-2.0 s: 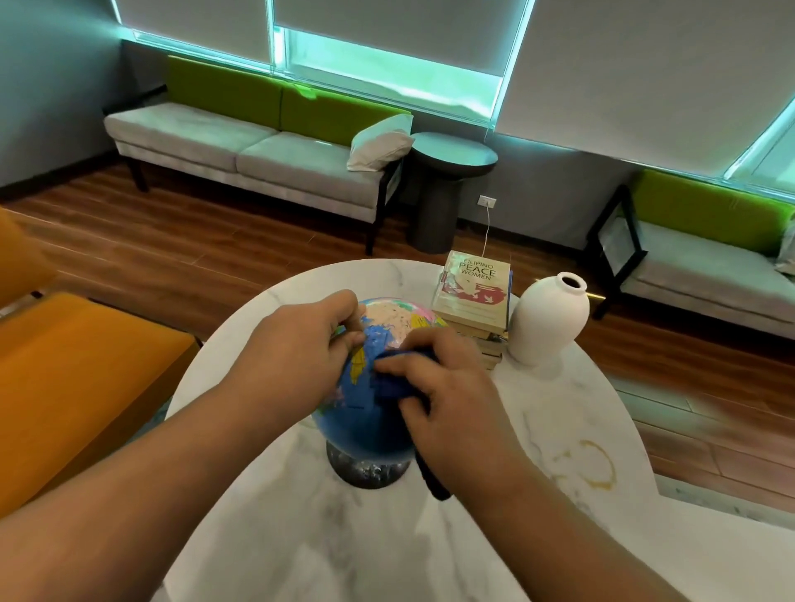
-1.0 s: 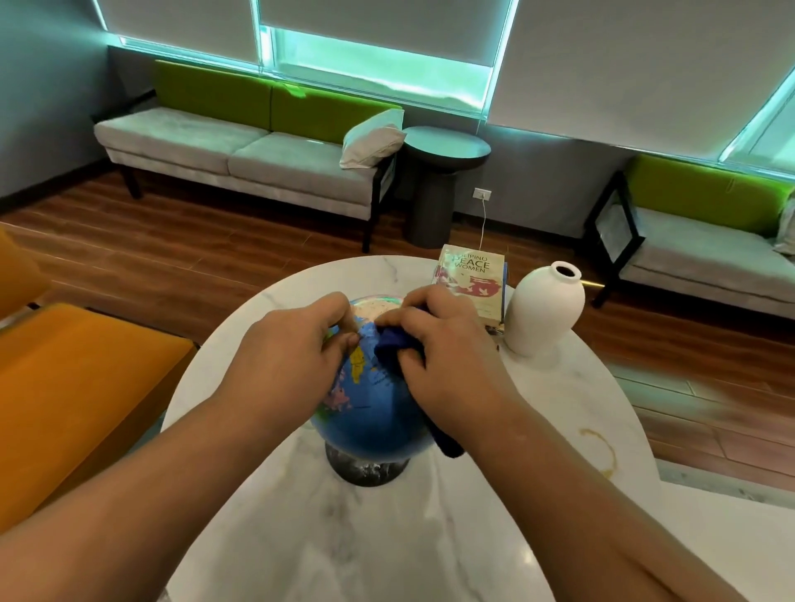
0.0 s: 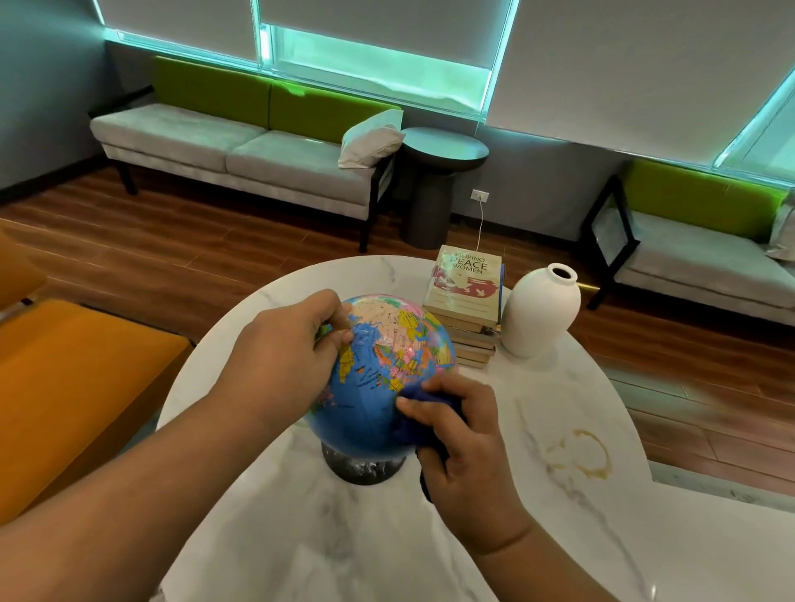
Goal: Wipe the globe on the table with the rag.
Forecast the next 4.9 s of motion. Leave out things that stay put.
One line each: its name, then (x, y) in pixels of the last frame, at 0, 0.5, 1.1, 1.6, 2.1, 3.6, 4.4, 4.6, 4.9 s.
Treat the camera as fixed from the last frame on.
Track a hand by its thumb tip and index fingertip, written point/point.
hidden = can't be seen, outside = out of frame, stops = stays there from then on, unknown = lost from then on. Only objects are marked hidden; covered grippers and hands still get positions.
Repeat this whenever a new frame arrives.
dark blue rag: (420, 420) (391, 380) (440, 387) (479, 420) (463, 393) (462, 468) (449, 390) (469, 411) (449, 487)
left hand: (349, 326)/(342, 334) (360, 335)/(359, 337) (352, 327)/(346, 335) (349, 335)/(347, 332) (350, 340)/(343, 346) (345, 347)/(341, 343) (334, 331)/(327, 342) (338, 333)/(328, 343) (337, 335)/(323, 348)
right hand: (422, 427)/(405, 393) (391, 344)/(371, 324) (414, 319)/(392, 306) (481, 380)/(477, 356) (451, 325)/(428, 304) (454, 407)/(438, 399) (444, 396)/(445, 365) (381, 419)/(363, 397) (449, 457)/(438, 434)

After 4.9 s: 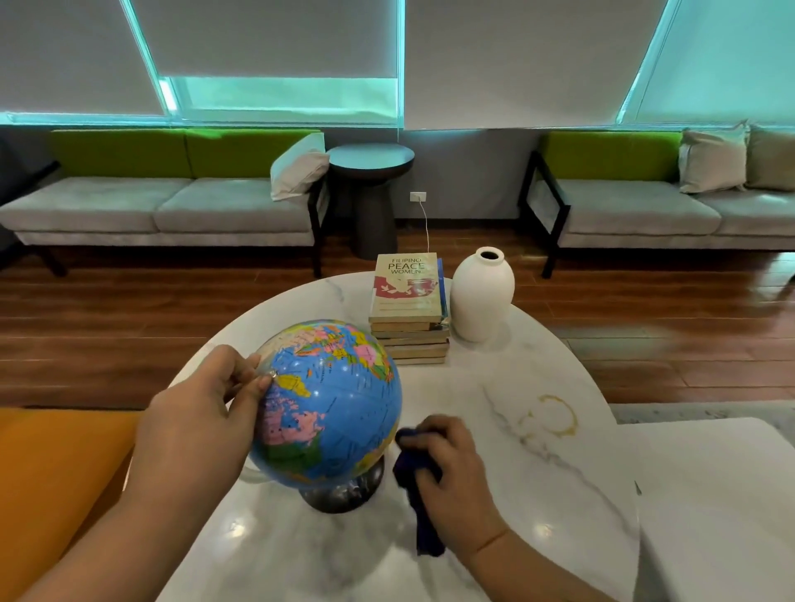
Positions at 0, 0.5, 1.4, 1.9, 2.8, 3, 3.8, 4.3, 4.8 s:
blue desk globe on black stand: (324, 406) (322, 405) (323, 404) (336, 393) (340, 389) (340, 390) (345, 390) (341, 384) (342, 382)
dark blue rag: (417, 487) (398, 401) (454, 517) (447, 530) (384, 514) (393, 509) (398, 531) (393, 531) (403, 532)
left hand: (264, 373)/(250, 390) (262, 373)/(247, 388) (302, 486)/(302, 480) (308, 470)/(315, 468) (312, 475)/(327, 463) (312, 472)/(327, 462) (318, 468)/(329, 464) (319, 462)/(331, 458) (322, 460)/(332, 455)
right hand: (412, 458)/(396, 439) (396, 360)/(376, 341) (441, 477)/(423, 466) (431, 487)/(425, 476) (389, 497)/(366, 474) (393, 483)/(371, 467) (396, 502)/(375, 491) (397, 516)/(366, 501) (398, 516)/(369, 504)

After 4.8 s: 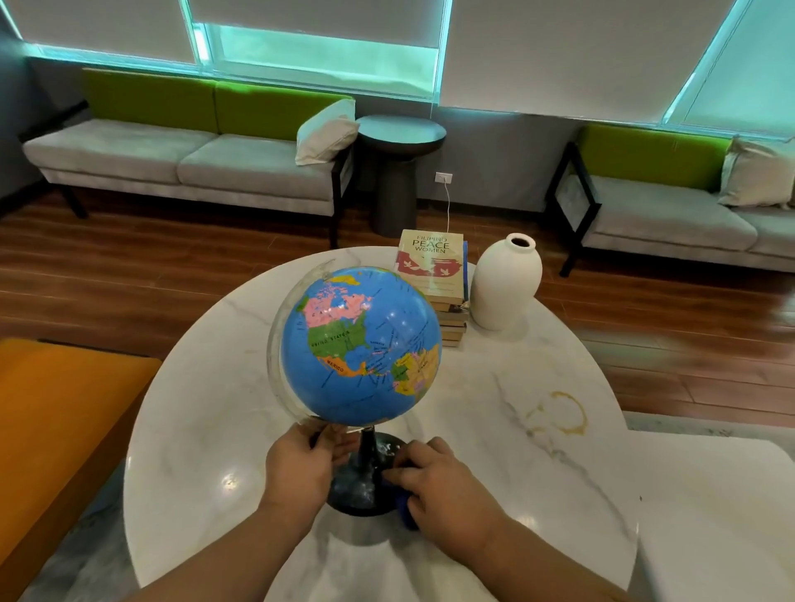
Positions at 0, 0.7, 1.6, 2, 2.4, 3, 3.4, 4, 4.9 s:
dark blue rag: (406, 506) (395, 520) (408, 502) (397, 520) (390, 526) (433, 504) (426, 502) stops
left hand: (333, 426)/(343, 423) (336, 424)/(346, 424) (333, 424)/(345, 426) (334, 424)/(347, 425) (333, 426)/(347, 423) (329, 431)/(339, 428) (324, 433)/(337, 432) (321, 439)/(335, 434) (324, 441)/(337, 433)
right hand: (404, 491)/(374, 475) (396, 509)/(371, 505) (405, 482)/(378, 465) (388, 501)/(364, 489) (389, 507)/(362, 492) (431, 459)/(400, 447) (414, 456)/(389, 446) (405, 463)/(379, 457) (408, 446)/(388, 434)

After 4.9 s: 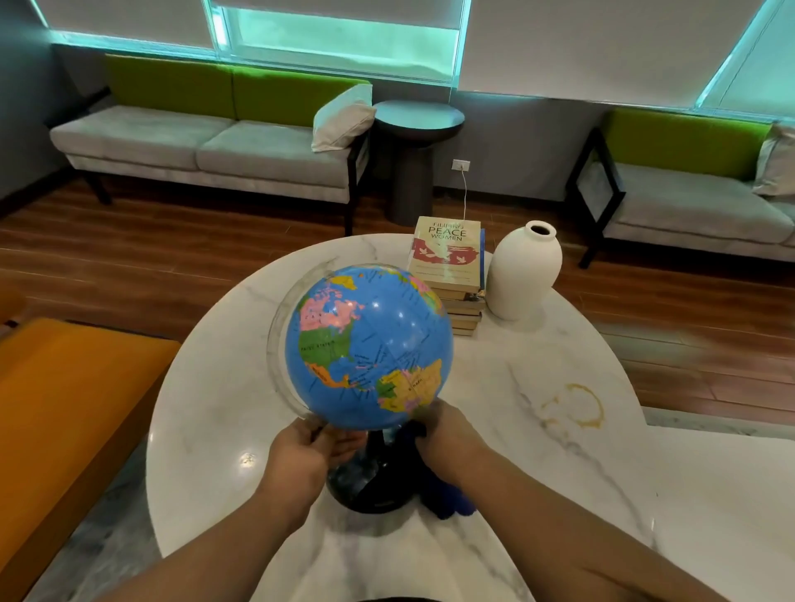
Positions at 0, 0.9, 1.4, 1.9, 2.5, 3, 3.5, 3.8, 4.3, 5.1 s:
blue desk globe on black stand: (369, 354) (370, 357) (366, 349) (371, 350) (359, 339) (362, 366) (383, 365) (417, 369) (439, 342) (387, 345)
dark blue rag: (436, 489) (438, 489) (436, 487) (428, 492) (438, 489) (420, 510) (413, 514) (433, 518) (456, 485) (443, 484)
left hand: (336, 425)/(349, 418) (335, 424)/(348, 418) (335, 422)/(350, 416) (342, 420)/(353, 414) (340, 409)/(343, 405) (347, 436)/(338, 421) (351, 452)/(347, 444) (387, 457)/(402, 453) (372, 430)/(382, 409) (375, 414)/(376, 407)
right hand: (419, 433)/(399, 421) (428, 448)/(399, 432) (431, 450)/(406, 429) (427, 471)/(400, 452) (447, 448)/(410, 437) (391, 453)/(392, 452) (390, 462)/(385, 438) (404, 477)/(418, 446) (455, 414)/(450, 418) (427, 399)/(412, 413)

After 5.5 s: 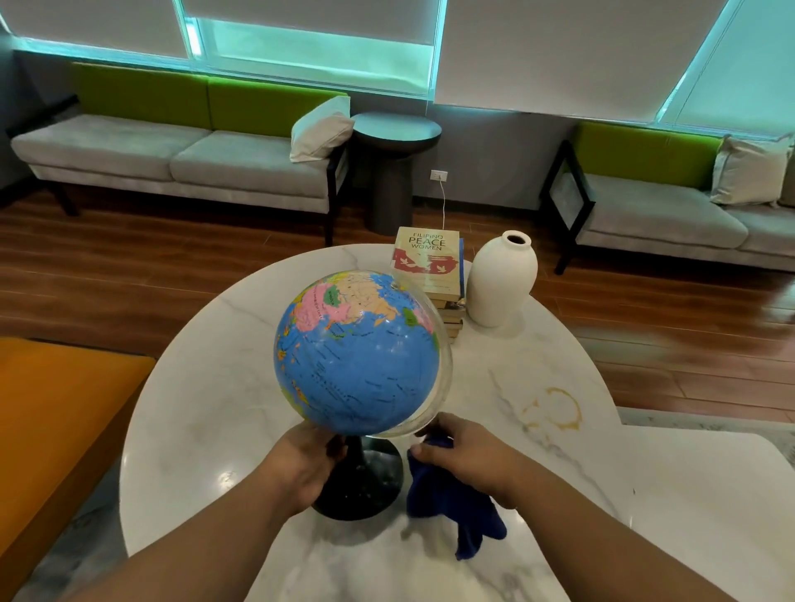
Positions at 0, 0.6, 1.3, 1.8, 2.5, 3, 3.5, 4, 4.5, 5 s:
blue desk globe on black stand: (359, 360) (351, 369) (324, 358) (322, 356) (330, 357) (340, 351) (345, 351) stops
dark blue rag: (451, 499) (422, 485) (415, 491) (410, 485) (412, 478) (403, 472) (421, 481) (395, 452) (419, 490) (416, 467)
left hand: (341, 425)/(344, 415) (350, 417)/(351, 400) (337, 420)/(347, 402) (337, 417)/(349, 403) (336, 415)/(344, 402) (343, 415)/(352, 410) (340, 413)/(344, 404) stops
right hand: (413, 451)/(415, 433) (409, 444)/(403, 431) (372, 432)/(374, 414) (367, 438)/(371, 434) (395, 438)/(387, 424) (391, 447)/(370, 429) (409, 454)/(387, 443) (391, 445)/(375, 427) (396, 448)/(382, 437) (409, 440)/(391, 430)

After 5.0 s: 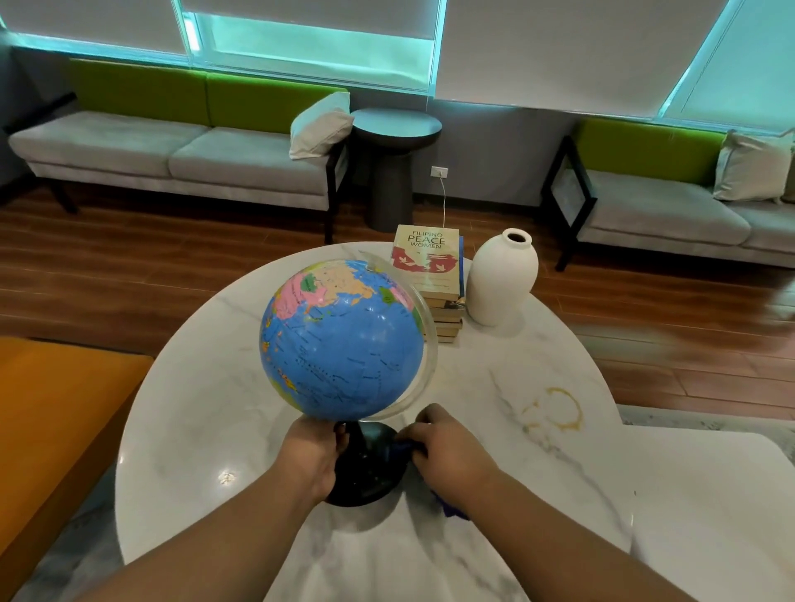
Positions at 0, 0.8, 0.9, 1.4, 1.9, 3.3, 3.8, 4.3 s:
blue desk globe on black stand: (343, 348) (370, 376) (364, 382) (364, 378) (371, 354) (381, 341) stops
dark blue rag: (415, 469) (445, 499) (446, 500) (443, 501) (425, 494) (448, 512) (395, 456) (406, 457)
left hand: (340, 414)/(342, 407) (329, 406)/(342, 390) (322, 406)/(335, 388) (310, 402)/(334, 390) (343, 429)/(349, 419) (362, 412)/(365, 410) (372, 401)/(367, 415) (372, 401)/(370, 411)
right hand: (408, 442)/(389, 431) (448, 462)/(420, 446) (447, 459)/(421, 441) (443, 460)/(421, 443) (414, 460)/(397, 439) (426, 459)/(404, 442) (400, 451)/(384, 435) (395, 483)/(370, 465)

